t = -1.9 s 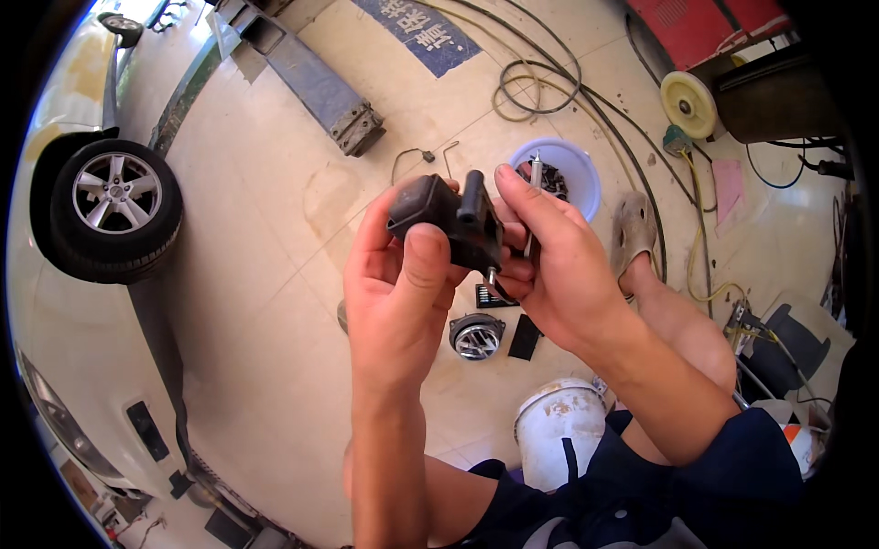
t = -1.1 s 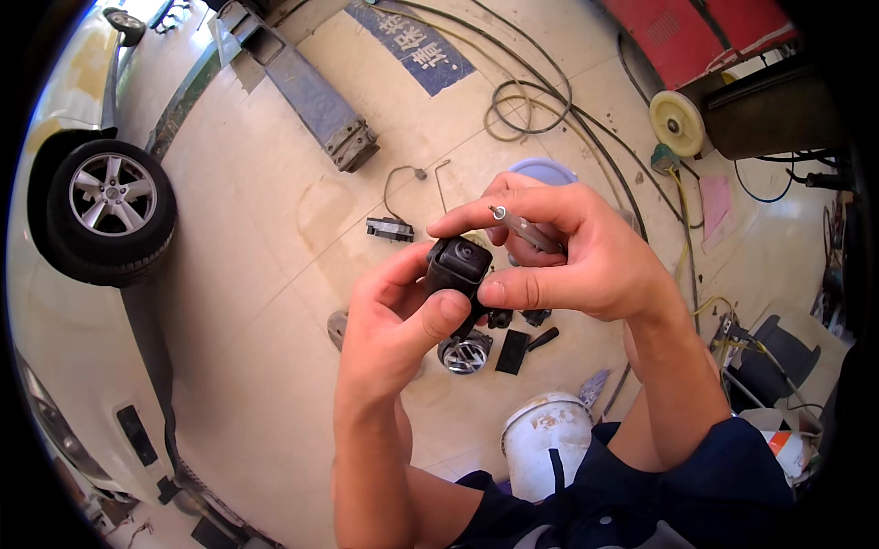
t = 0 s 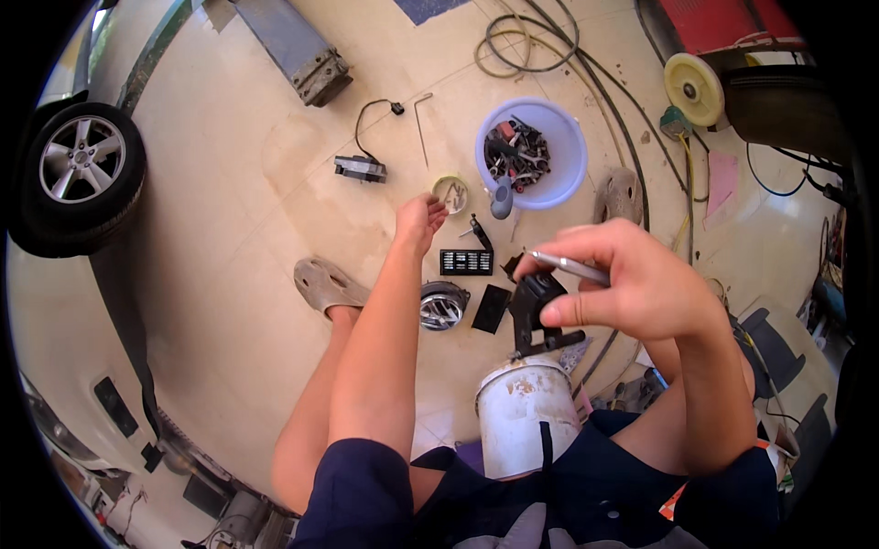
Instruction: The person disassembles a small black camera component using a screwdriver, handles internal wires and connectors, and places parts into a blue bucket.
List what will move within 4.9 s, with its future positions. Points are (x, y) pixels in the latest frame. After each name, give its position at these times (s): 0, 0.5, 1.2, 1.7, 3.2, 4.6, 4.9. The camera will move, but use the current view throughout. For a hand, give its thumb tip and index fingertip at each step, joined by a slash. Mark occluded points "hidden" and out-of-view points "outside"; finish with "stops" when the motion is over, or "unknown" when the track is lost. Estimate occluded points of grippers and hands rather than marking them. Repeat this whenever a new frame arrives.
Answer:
black camera module with cable and bracket: (538, 309) (534, 308) (520, 311) (509, 312) (509, 269) (492, 321) (513, 345)
silver precision screwdriver: (569, 266) (567, 265) (580, 275) (578, 271) (653, 190) (594, 247) (585, 261)
left hand: (428, 190)/(440, 197) (436, 194)/(446, 199) (473, 332)/(473, 318) (465, 322)/(477, 304) (452, 328)/(457, 268) (433, 324)/(476, 297) (449, 309)/(509, 326)
right hand: (549, 318)/(528, 277) (550, 316)/(542, 282) (540, 335)/(518, 274) (532, 324)/(524, 277) (601, 234)/(600, 205) (558, 295)/(543, 269) (578, 297)/(539, 286)

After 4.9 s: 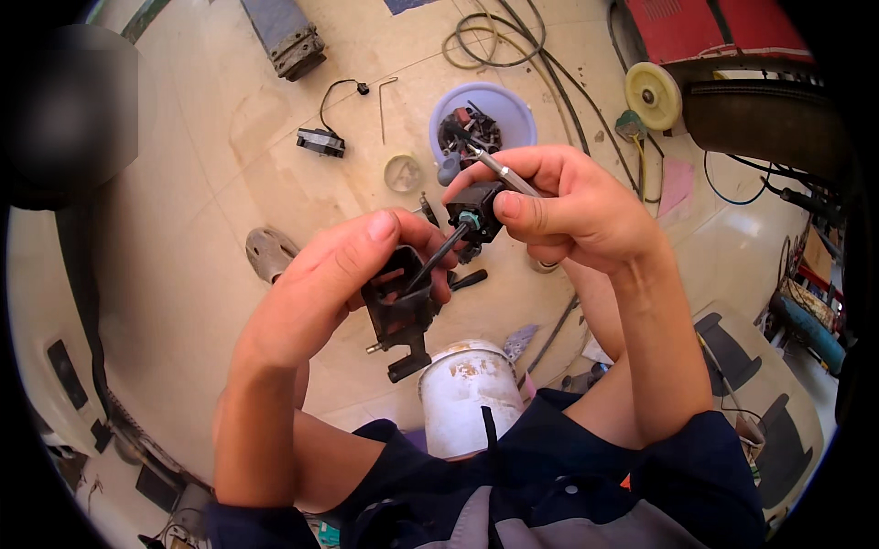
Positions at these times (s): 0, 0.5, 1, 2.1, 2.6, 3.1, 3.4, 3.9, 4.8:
black camera module with cable and bracket: (439, 257) (441, 278) (457, 254) (402, 182) (400, 177) (396, 200) (419, 172) (368, 171) (281, 218)
silver precision screwdriver: (508, 176) (503, 195) (507, 193) (488, 149) (524, 142) (505, 176) (498, 151) (492, 153) (508, 180)
left hand: (377, 201)/(439, 253) (430, 174)/(488, 248) (443, 207)/(478, 232) (356, 165)/(414, 182) (366, 164)/(410, 174) (355, 161)/(403, 177) (370, 143)/(379, 125) (380, 185)/(372, 136) (296, 229)/(276, 205)
right hand: (501, 202)/(467, 205) (490, 235)/(458, 212) (480, 245)/(461, 211) (459, 160)/(452, 195) (481, 172)/(480, 168) (470, 221)/(474, 210) (487, 184)/(491, 194) (475, 172)/(484, 184) (512, 184)/(515, 181)

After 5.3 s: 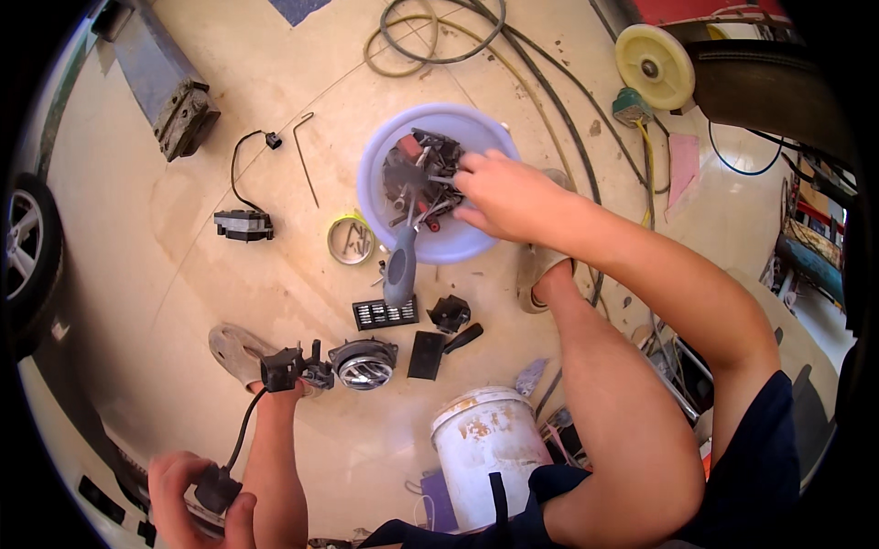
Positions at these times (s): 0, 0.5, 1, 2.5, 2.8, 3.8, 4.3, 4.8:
black camera module with cable and bracket: (220, 486) (197, 472) (193, 470) (249, 366) (250, 367) (201, 483) (218, 408) (213, 387)
silver precision screwdriver: (448, 180) hidden hidden hidden hidden (494, 351) hidden hidden
long grey-handled screwdriver: (402, 258) (402, 258) (545, 218) (556, 186) (561, 189) (521, 226) (552, 128) (513, 80)
silver ratchet wrench: hidden hidden (449, 185) (443, 128) (440, 127) (454, 175) stops
left hand: (251, 497)/(197, 458) (213, 481)/(182, 442) (211, 481)/(180, 442) (210, 480)/(178, 443) (209, 481)/(175, 441) (223, 484)/(192, 448) (228, 416)/(216, 397) (209, 387)/(209, 378)
right hand: (468, 198)/(459, 183) (472, 206)/(444, 205) (500, 213)/(505, 211) (504, 159)/(471, 169) (497, 164)/(469, 170) (483, 367)/(485, 351) (550, 133)/(549, 140) (505, 217)/(504, 212)

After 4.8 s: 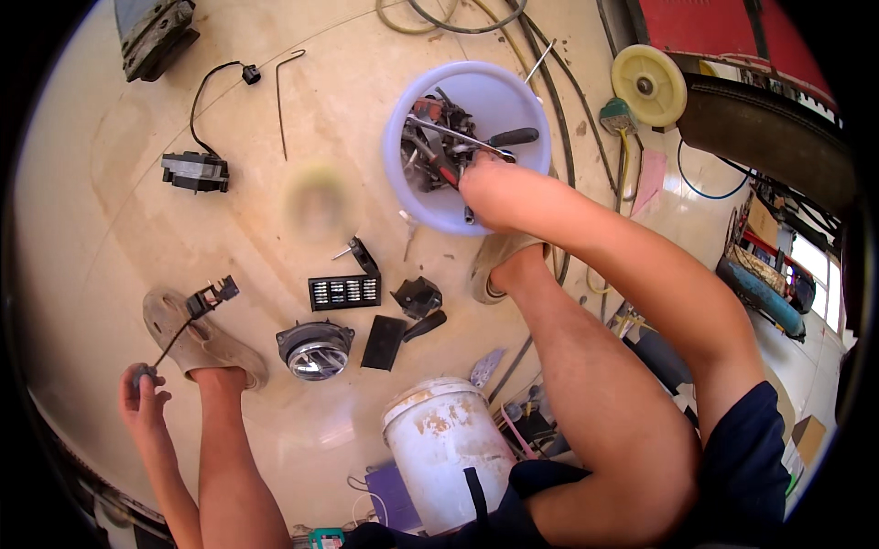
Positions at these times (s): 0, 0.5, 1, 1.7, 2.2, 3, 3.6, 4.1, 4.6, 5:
black camera module with cable and bracket: (146, 376) (149, 352) (138, 330) stops
silver precision screwdriver: hidden hidden (464, 344) (446, 317) (436, 290) (438, 283) (454, 277) (471, 277) (476, 267) (472, 266)
black screwdriver bit tray: (345, 291) (345, 291) (345, 291) (345, 291) (345, 291) (349, 291) (349, 289) (325, 274) stops
left hand: (142, 376)/(141, 364) (141, 358)/(148, 347) (219, 347)/(210, 321) (405, 335)/(404, 360) (328, 301)/(324, 307) (330, 300)/(319, 301) (327, 309)/(324, 270) (291, 282)/(323, 251) (371, 341)/(352, 308) (376, 338)/(354, 309)
right hand: (495, 200)/(493, 194) (545, 202)/(556, 191) (480, 350)/(482, 347) (454, 317)/(454, 327) (435, 290)/(442, 303) (438, 281)/(440, 296) (442, 270)/(440, 285) (467, 266)/(461, 278) (476, 253)/(467, 262) (473, 253)/(465, 264)

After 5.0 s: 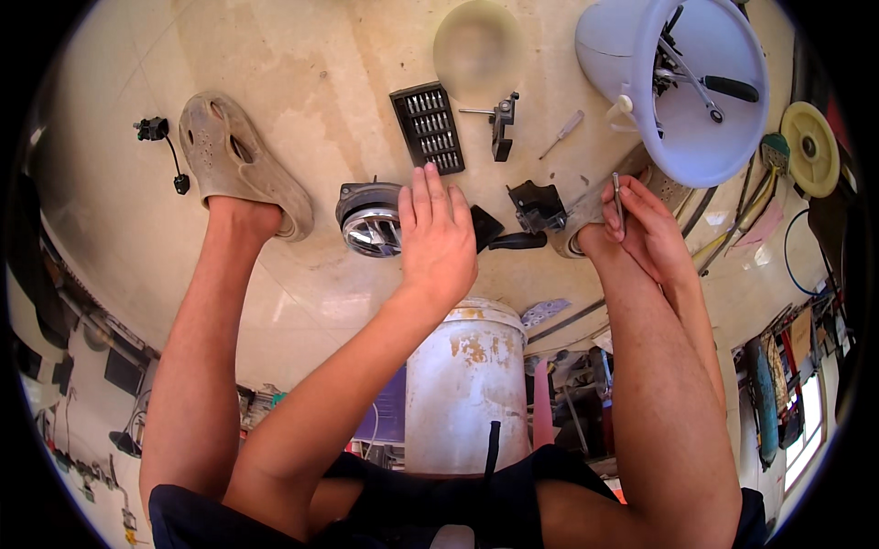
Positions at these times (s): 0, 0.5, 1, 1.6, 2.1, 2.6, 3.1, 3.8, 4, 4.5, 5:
silver precision screwdriver: (618, 203) (618, 202) (619, 202) (618, 202) (617, 203) (617, 201) (617, 201) (575, 205) (576, 206) (574, 215) (591, 207)
black screwdriver bit tray: (427, 129) (427, 129) (425, 127) (430, 134) (436, 139) (435, 133) (436, 136) (444, 143) stops
left hand: (462, 230)/(451, 186) (467, 227)/(458, 185) (434, 200)/(437, 162) (443, 184)/(443, 170) (441, 185)/(443, 176) (439, 183)/(442, 179) (431, 190)/(441, 177) (523, 197)/(514, 190) (548, 206)/(549, 198) (559, 216)/(553, 192) (575, 217)/(569, 192)
right hand: (625, 189)/(610, 196) (625, 189)/(611, 192) (626, 189)/(610, 193) (622, 187)/(607, 193) (623, 186)/(609, 191) (621, 183)/(605, 192) (622, 183)/(605, 192) (586, 217)/(567, 204) (588, 217)/(569, 206) (589, 230)/(574, 209) (598, 220)/(590, 201)

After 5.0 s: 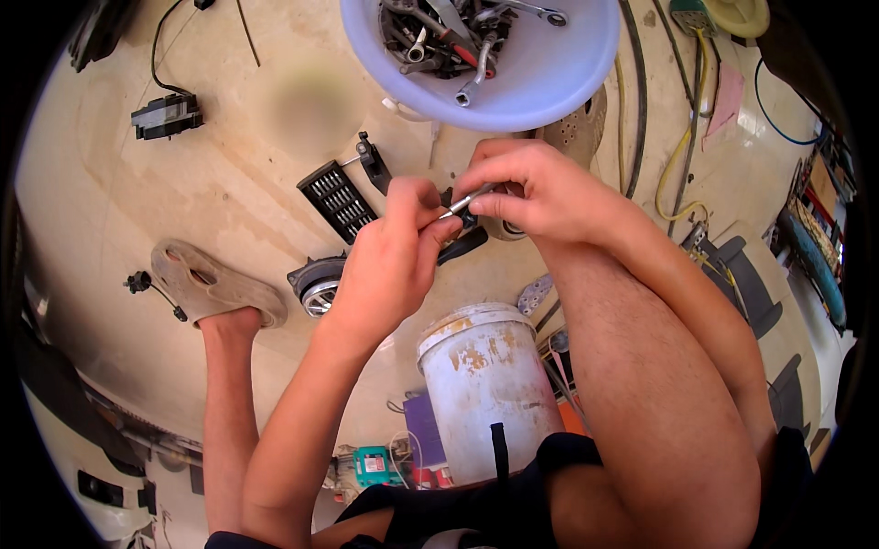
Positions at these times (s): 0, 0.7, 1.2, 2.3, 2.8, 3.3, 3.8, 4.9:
silver precision screwdriver: (467, 202) (459, 200) (510, 241) hidden hidden hidden hidden hidden
left hand: (450, 222)/(430, 203) (456, 214)/(435, 195) (225, 266)/(229, 274) unknown
right hand: (479, 211)/(465, 196) (483, 205)/(469, 193) (522, 255)/(511, 251) unknown

